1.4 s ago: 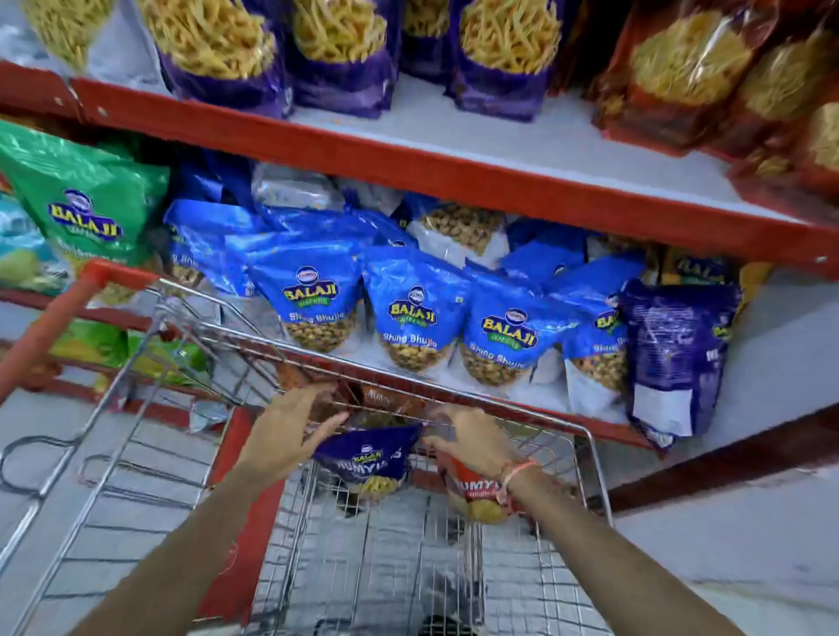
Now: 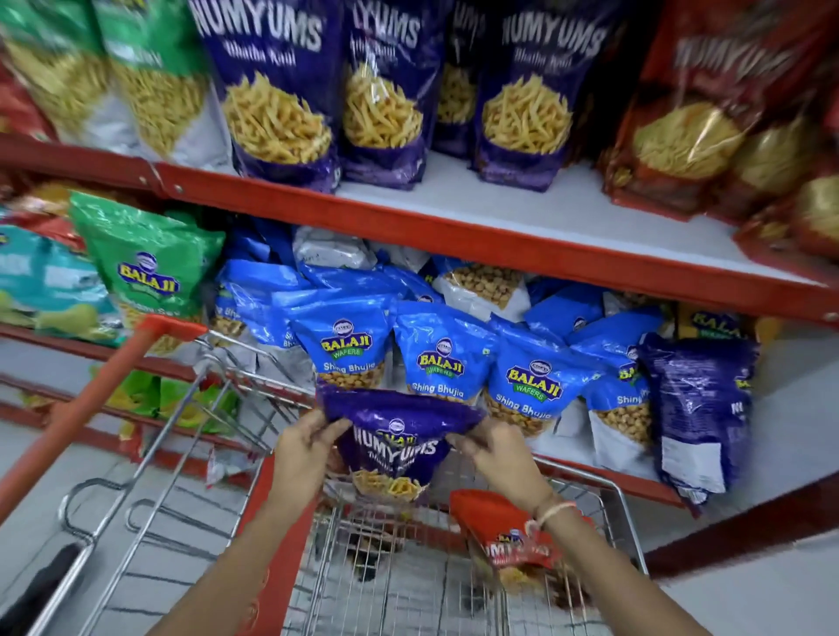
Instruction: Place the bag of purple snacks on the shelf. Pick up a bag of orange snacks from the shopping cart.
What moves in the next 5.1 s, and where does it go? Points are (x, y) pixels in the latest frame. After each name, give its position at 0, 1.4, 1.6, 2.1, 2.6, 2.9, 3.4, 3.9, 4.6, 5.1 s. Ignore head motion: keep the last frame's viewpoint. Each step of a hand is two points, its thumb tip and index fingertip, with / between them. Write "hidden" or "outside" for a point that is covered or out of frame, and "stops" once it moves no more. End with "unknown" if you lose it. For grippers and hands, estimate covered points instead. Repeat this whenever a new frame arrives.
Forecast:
purple Numyums snack bag: (393, 446) (545, 92) (544, 100) (539, 105) (539, 101) (539, 102) (540, 100) (533, 111) (537, 108) (529, 108)
left hand: (343, 425)/(351, 416) (493, 11)/(488, 3) (501, 11)/(496, 26) (495, 20)/(476, 27) (475, 19)/(484, 60) (438, 49)/(470, 96) (449, 69)/(478, 119) (443, 69)/(459, 148) (424, 104)/(443, 188) (513, 262)/(520, 264)
right hand: (448, 437)/(461, 452) (632, 37)/(631, 39) (628, 45)/(628, 48) (625, 53)/(622, 62) (631, 52)/(606, 79) (650, 76)/(610, 111) (623, 100)/(580, 136) (612, 127)/(596, 137) (614, 148)/(593, 153) (615, 282)/(597, 306)

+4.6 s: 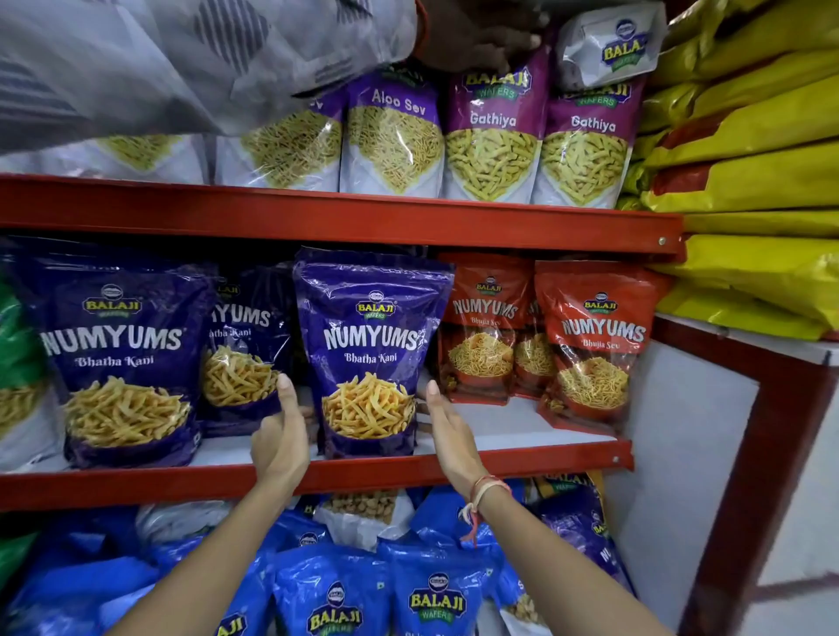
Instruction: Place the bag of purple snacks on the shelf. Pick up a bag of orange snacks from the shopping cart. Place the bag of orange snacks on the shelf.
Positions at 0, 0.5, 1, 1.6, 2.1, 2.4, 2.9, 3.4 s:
orange Numyums snack bag: hidden outside outside outside outside (549, 604) (575, 328) (528, 335)
left hand: (278, 379)/(306, 434) (380, 494)/(387, 489) outside outside outside (448, 546)/(457, 544) (476, 301)/(482, 303) (451, 321)/(451, 321)
right hand: (431, 384)/(421, 380) (464, 489)/(460, 512) outside outside outside (592, 574)/(580, 541) (597, 317)/(597, 302) (540, 328)/(542, 320)

